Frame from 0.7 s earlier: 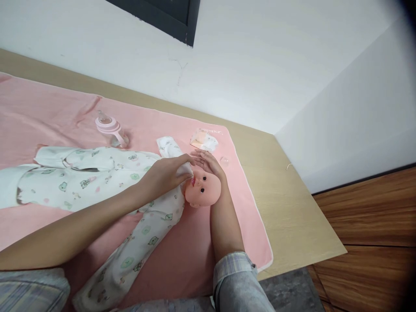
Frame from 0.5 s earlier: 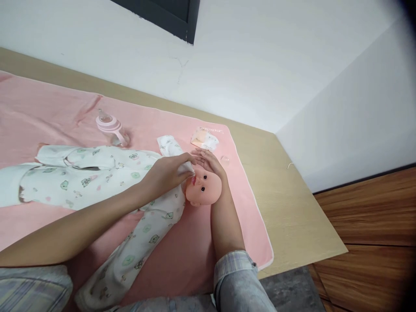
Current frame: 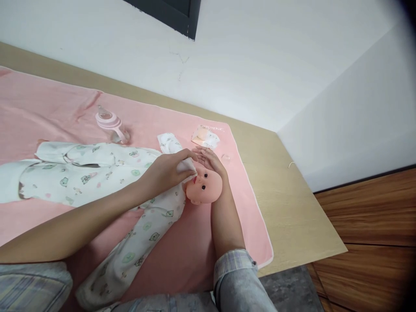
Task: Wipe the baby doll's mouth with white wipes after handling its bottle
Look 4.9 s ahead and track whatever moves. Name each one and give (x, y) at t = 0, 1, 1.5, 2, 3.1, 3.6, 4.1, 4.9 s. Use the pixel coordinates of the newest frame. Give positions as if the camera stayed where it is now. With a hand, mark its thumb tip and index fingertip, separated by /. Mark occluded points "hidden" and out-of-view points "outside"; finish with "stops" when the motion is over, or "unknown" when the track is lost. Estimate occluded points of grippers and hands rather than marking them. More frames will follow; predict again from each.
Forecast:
folded white wipe: (187, 166) (190, 169) (186, 164) (185, 173) (189, 164) (189, 169) (190, 168) (172, 148)
left hand: (191, 170)/(194, 163) (193, 173)/(198, 164) (191, 170)/(194, 161) (189, 179)/(193, 171) (192, 169)/(197, 163) (194, 174)/(198, 166) (194, 173)/(199, 166) (180, 149)/(185, 139)

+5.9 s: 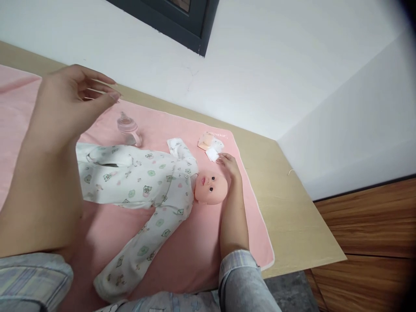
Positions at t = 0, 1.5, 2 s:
baby bottle with pink collar and handles: (129, 129) hidden (160, 127)
clear plastic bottle cap: hidden (232, 162) (248, 146)
right hand: (219, 156)/(218, 155) (227, 166)/(234, 155) (243, 149)/(253, 140)

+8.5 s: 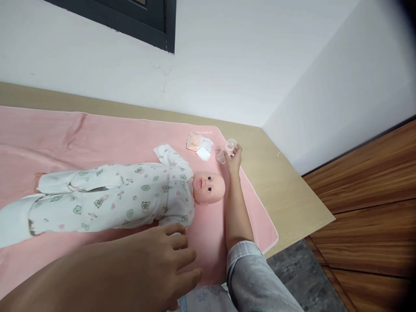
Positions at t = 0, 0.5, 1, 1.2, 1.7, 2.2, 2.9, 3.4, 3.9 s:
baby bottle with pink collar and handles: (227, 151) (229, 152) (225, 144) (210, 141) (180, 147) (146, 135) (112, 145) (111, 147) (111, 148)
clear plastic bottle cap: (231, 145) (235, 146) (236, 136) (223, 131) (186, 138) (231, 134) (221, 161) stops
right hand: (225, 151)/(235, 144) (228, 151)/(236, 145) (227, 142)/(236, 136) (212, 140)/(221, 130) (175, 153)/(188, 134) (222, 140)/(233, 132) (217, 162)/(229, 156) (217, 160)/(229, 156) (228, 156)/(232, 154)

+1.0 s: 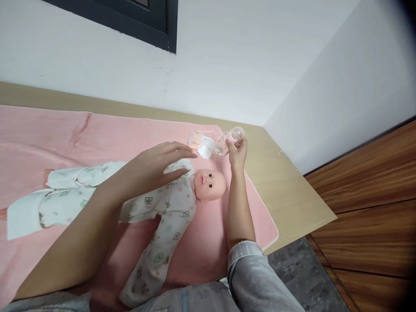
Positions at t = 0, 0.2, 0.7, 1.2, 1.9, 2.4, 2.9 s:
baby bottle with pink collar and handles: (226, 142) (211, 139) (182, 144) (149, 133) (116, 143) stops
clear plastic bottle cap: (237, 134) (224, 129) (187, 135) (232, 132) (222, 159) stops
left hand: (186, 169)/(196, 157) (188, 155)/(190, 134) (185, 155)/(181, 129) (155, 138)/(150, 118) (126, 149)/(106, 133) unknown
right hand: (227, 140)/(237, 134) (213, 138)/(222, 128) (178, 150)/(190, 132) (223, 138)/(234, 130) (218, 160)/(230, 155) (218, 159)/(230, 155) (229, 154)/(233, 153)

